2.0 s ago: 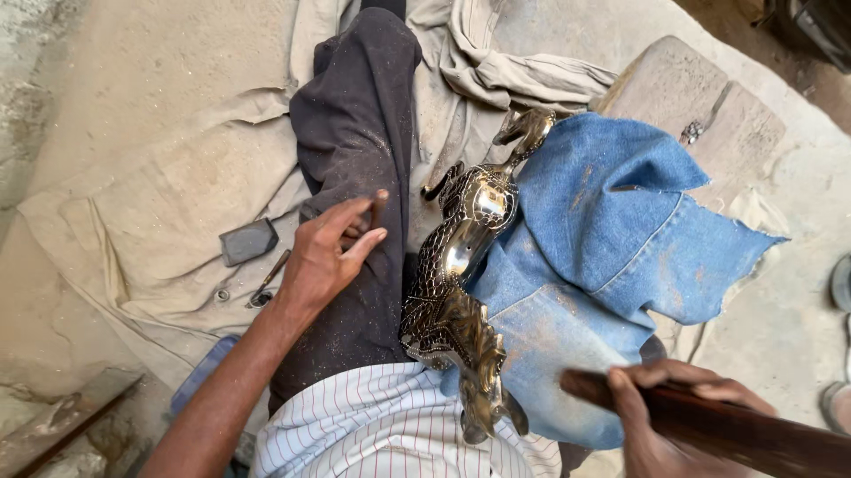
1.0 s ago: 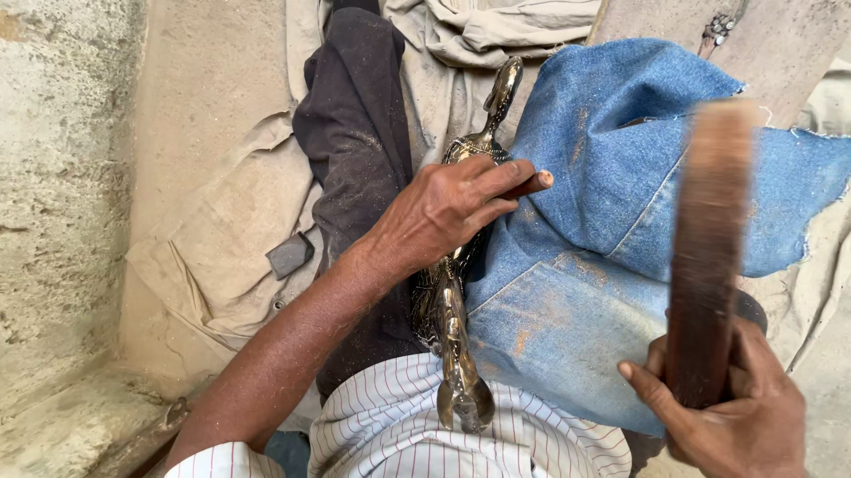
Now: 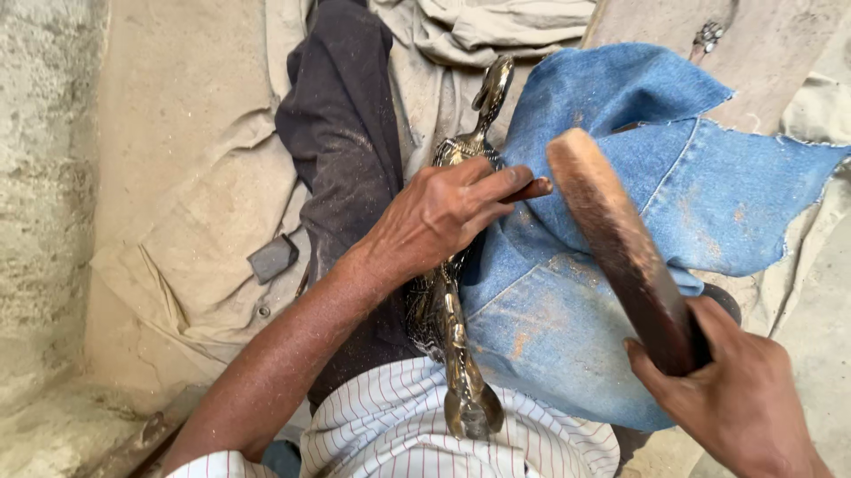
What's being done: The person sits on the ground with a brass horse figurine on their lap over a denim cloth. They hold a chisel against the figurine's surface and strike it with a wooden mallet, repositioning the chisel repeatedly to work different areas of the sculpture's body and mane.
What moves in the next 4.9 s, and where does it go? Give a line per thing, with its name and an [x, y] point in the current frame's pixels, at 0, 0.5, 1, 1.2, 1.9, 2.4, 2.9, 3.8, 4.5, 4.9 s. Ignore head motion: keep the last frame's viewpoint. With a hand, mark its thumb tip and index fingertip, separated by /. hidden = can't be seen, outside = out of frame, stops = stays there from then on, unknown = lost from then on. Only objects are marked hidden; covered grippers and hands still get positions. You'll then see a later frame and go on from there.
small brown chisel: [527, 191] [533, 191] [541, 191] [541, 192] [549, 196] [509, 183] [513, 178] [473, 144] [510, 140] [510, 142]
wooden stick mallet: [625, 259] [660, 252] [797, 298] [716, 254] [726, 262] [707, 260] [767, 233] [739, 234] [739, 124] [670, 168]
left hand: [514, 212]/[534, 171] [517, 216]/[539, 176] [521, 211]/[549, 172] [525, 212]/[556, 176] [527, 212]/[558, 177] [507, 209]/[518, 165] [507, 208]/[519, 160] [484, 173]/[487, 117] [509, 175]/[507, 113] [511, 174]/[507, 114]
right hand: [646, 366]/[685, 336] [649, 349]/[688, 328] [658, 342]/[706, 319] [650, 353]/[698, 329] [642, 356]/[690, 337] [656, 363]/[688, 330] [658, 344]/[711, 319] [645, 312]/[683, 277] [780, 238]/[802, 189] [773, 236]/[767, 177]

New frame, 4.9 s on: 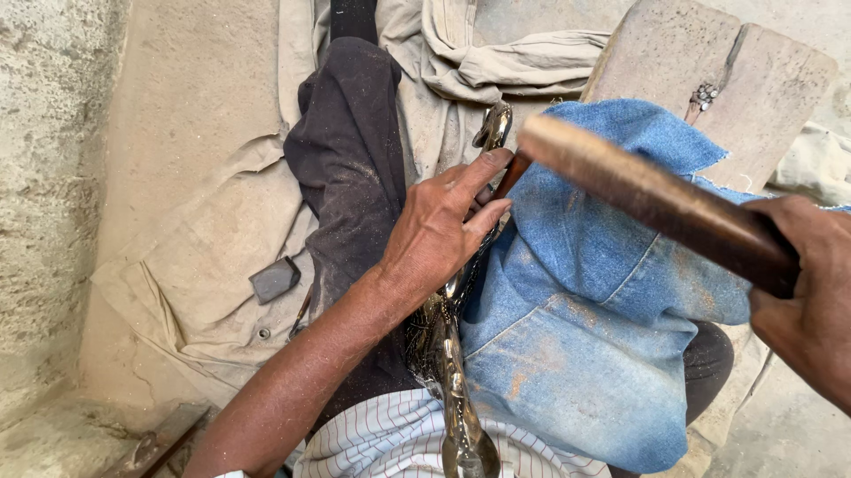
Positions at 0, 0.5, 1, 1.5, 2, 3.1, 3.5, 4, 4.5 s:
small brown chisel: [511, 178] [521, 175] [528, 187] [499, 161] [502, 161] [503, 159] stops
wooden stick mallet: [665, 206] [675, 194] [676, 217] [784, 259] [698, 150] [636, 141] [647, 126] [623, 114] [633, 114]
left hand: [510, 208]/[508, 152] [515, 209]/[517, 149] [520, 213]/[534, 158] [504, 193]/[498, 141] stops
right hand: [763, 277]/[757, 221] [756, 270]/[761, 239] [744, 313]/[748, 254] [657, 338]/[695, 308] [784, 244]/[792, 172] [749, 204]/[732, 148] [744, 189]/[737, 139] [732, 171]/[719, 131] [731, 170]/[721, 134]

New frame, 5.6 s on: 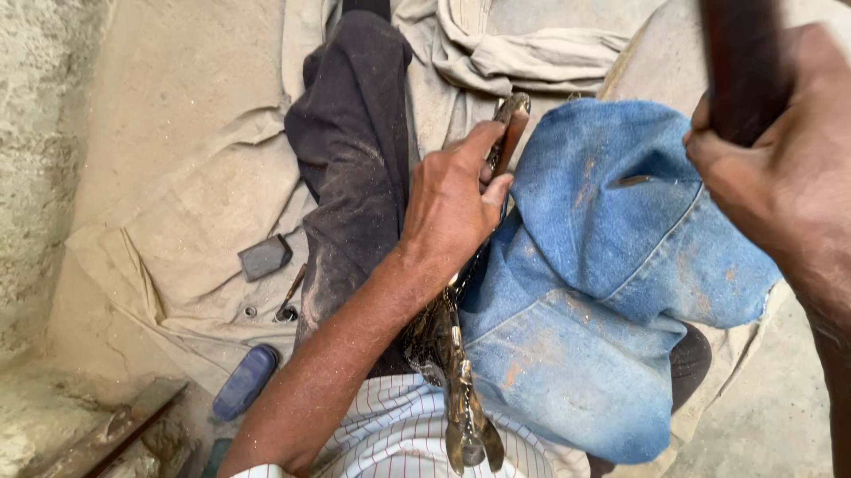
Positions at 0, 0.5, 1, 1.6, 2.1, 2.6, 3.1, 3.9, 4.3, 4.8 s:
wooden stick mallet: [742, 60] [735, 67] [609, 116] [618, 85] [606, 110] [605, 113] [600, 131] [840, 142] [731, 89] [665, 135]
left hand: [507, 178]/[502, 129] [505, 178]/[500, 128] [508, 180]/[504, 127] [508, 181]/[504, 128] [510, 181]/[504, 132] [514, 183]/[509, 132] [516, 189]/[514, 134] [517, 182]/[512, 128] [518, 178]/[515, 125] [524, 175]/[524, 120]
right hand: [699, 129]/[727, 84] [681, 143]/[719, 98] [727, 188]/[721, 146] [734, 175]/[732, 136] [731, 179]/[714, 138] [719, 184]/[711, 143] [716, 188]/[719, 151] [733, 192]/[755, 205] [772, 194]/[790, 143] [752, 208]/[751, 166]

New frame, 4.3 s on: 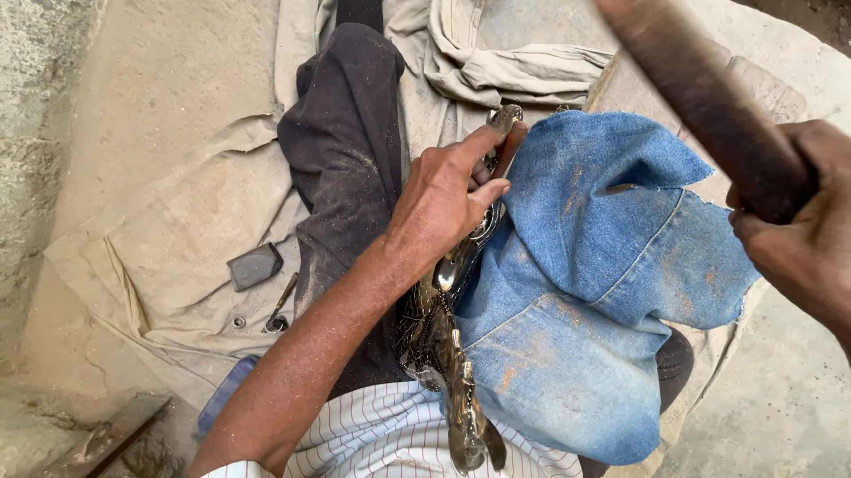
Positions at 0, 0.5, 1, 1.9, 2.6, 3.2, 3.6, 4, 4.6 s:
brass horse figurine: [443, 281] [443, 281] [443, 281] [437, 254] [432, 294] [451, 260] [448, 254] [453, 260] [457, 270]
small brown chisel: [507, 153] [512, 155] [519, 160] [422, 190] [450, 171] [448, 151] [443, 161] [452, 168] [458, 176]
wooden stick mallet: [705, 104] [646, 146] [644, 164] [523, 281] [473, 330] [435, 302] [615, 310] [748, 350] hidden
left hand: [507, 187]/[504, 135] [513, 184]/[513, 130] [514, 184]/[521, 132] [430, 188]/[446, 195] [458, 180]/[455, 162] [456, 162]/[453, 146] [462, 158]/[461, 149] [463, 173]/[456, 177] [471, 181]/[462, 184]
right hand: [745, 202]/[760, 154] [727, 215]/[725, 175] [730, 246]/[719, 190] [457, 353]/[482, 317] [453, 388]/[458, 338] [416, 344]/[427, 314] [555, 333]/[590, 311] [662, 347]/[695, 347] [597, 275]/[709, 182]

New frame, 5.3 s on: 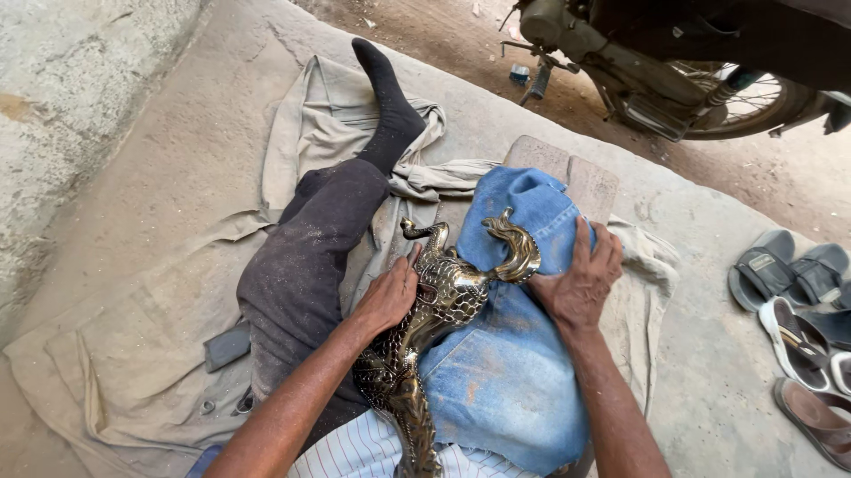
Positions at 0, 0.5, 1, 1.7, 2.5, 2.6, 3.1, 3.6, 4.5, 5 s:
small brown chisel: [412, 255] [410, 253] [406, 265] [395, 265] [437, 252] [448, 245] [505, 261] [510, 268] [520, 269] [517, 265]
wooden stick mallet: hidden hidden hidden hidden hidden hidden [641, 403] [722, 341] [679, 258] [632, 270]
left hand: [421, 261]/[416, 263] [419, 258]/[412, 257] [413, 271]/[416, 265] [408, 271]/[408, 278] [453, 275]/[447, 263] [459, 272]/[457, 255] [498, 288]/[511, 242] [504, 292]/[516, 245] [510, 296]/[528, 247] [507, 292]/[525, 246]
right hand: [500, 246]/[580, 194] [589, 399]/[602, 385] outside outside [540, 373]/[541, 347] [552, 372]/[557, 343] [628, 436]/[630, 414] [667, 358]/[694, 333] [669, 328]/[671, 298] [653, 320]/[659, 296]

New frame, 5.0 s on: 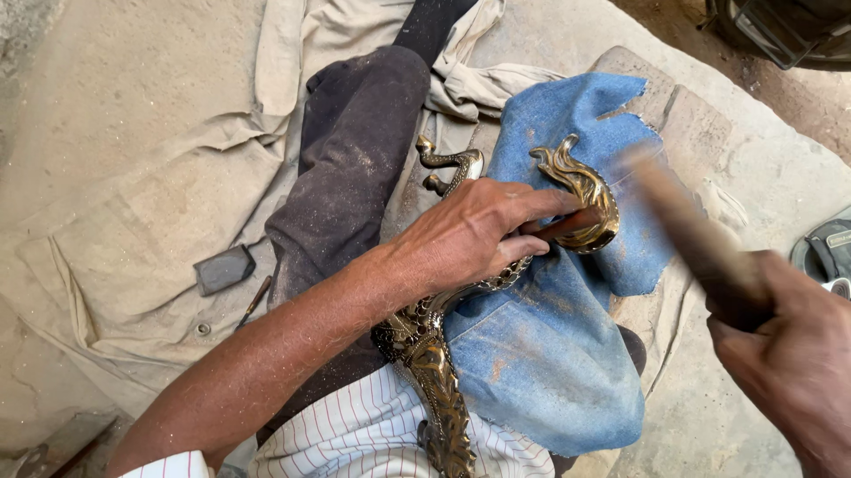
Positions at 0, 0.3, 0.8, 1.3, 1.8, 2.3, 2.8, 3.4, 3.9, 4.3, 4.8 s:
small brown chisel: [564, 227] [565, 226] [568, 220] [566, 220] [548, 222] [542, 224] [545, 221] [547, 222] [465, 136] [559, 77] [528, 74]
wooden stick mallet: [698, 242] [725, 214] [711, 225] [692, 227] [747, 192] [632, 222] [714, 189] [732, 188] [745, 274] [711, 203] [679, 181]
left hand: [545, 257]/[581, 205] [544, 259]/[583, 207] [548, 254]/[588, 199] [546, 251]/[587, 199] [528, 255]/[562, 202] [525, 255]/[560, 200] [530, 257]/[567, 198] [528, 255]/[565, 201] [480, 143]/[478, 122] [581, 71]/[574, 94] [564, 55]/[565, 76]
right hand: [707, 305]/[723, 278] [701, 297]/[718, 270] [709, 301]/[720, 277] [707, 299]/[721, 274] [687, 287]/[706, 257] [667, 290]/[680, 264] [667, 277]/[683, 255] [665, 266]/[690, 247] [665, 303]/[692, 274] [654, 248]/[675, 193] [635, 240]/[649, 182]

